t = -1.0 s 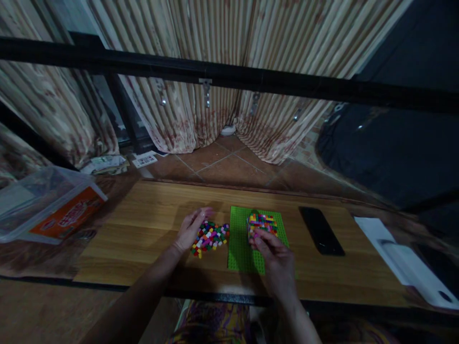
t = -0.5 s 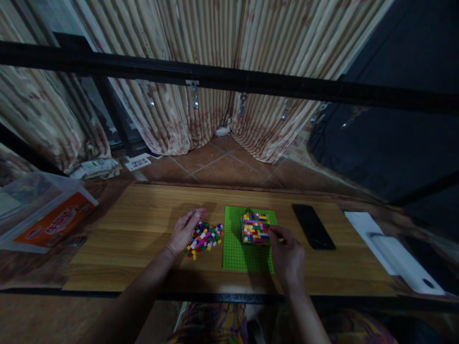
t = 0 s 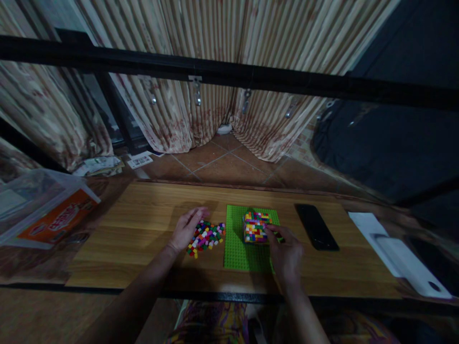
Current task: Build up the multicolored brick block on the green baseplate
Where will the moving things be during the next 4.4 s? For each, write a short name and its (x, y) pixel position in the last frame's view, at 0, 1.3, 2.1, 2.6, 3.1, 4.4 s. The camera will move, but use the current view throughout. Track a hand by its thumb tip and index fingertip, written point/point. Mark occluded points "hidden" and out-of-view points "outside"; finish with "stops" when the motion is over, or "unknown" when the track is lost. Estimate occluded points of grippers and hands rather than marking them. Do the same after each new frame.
small white brick: hidden hidden (205, 235) (253, 239) (272, 231) (271, 227)
right hand: (268, 229)/(266, 229) (266, 231)/(266, 228) (207, 234)/(202, 237) (256, 242)/(251, 235) (275, 231)/(273, 229) (272, 227)/(273, 225)

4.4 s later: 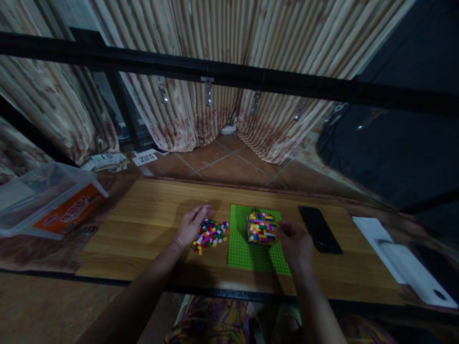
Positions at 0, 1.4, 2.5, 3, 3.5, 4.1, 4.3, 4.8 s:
right hand: (276, 227)/(277, 225) (212, 241)/(206, 242) (285, 235)/(282, 234) (279, 236)/(273, 233) (279, 234)/(276, 231) (278, 236)/(273, 231) (278, 237)/(272, 231) (285, 244)/(284, 236)

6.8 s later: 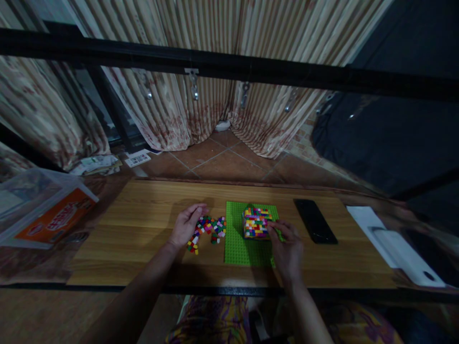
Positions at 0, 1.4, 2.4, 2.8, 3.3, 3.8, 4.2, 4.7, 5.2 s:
small pale brick: hidden hidden (219, 236) (247, 237) (271, 231) (269, 226) (269, 228) hidden hidden
right hand: (271, 227)/(268, 225) (254, 237)/(251, 232) (222, 238)/(216, 238) (251, 242)/(246, 238) (271, 231)/(271, 232) (270, 227)/(272, 228) (270, 228)/(271, 228) (251, 250)/(248, 246) (215, 244)/(211, 241)

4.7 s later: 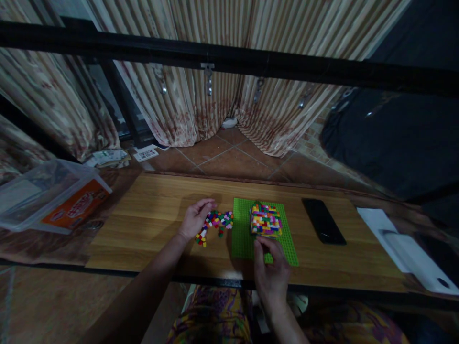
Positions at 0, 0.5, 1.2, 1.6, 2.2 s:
small dark brick: hidden hidden (219, 235) (222, 237) (273, 225)
right hand: (258, 245)/(256, 241) (222, 238)/(218, 235) (223, 237)/(217, 239) (226, 240)/(219, 240) (275, 228)/(274, 226)

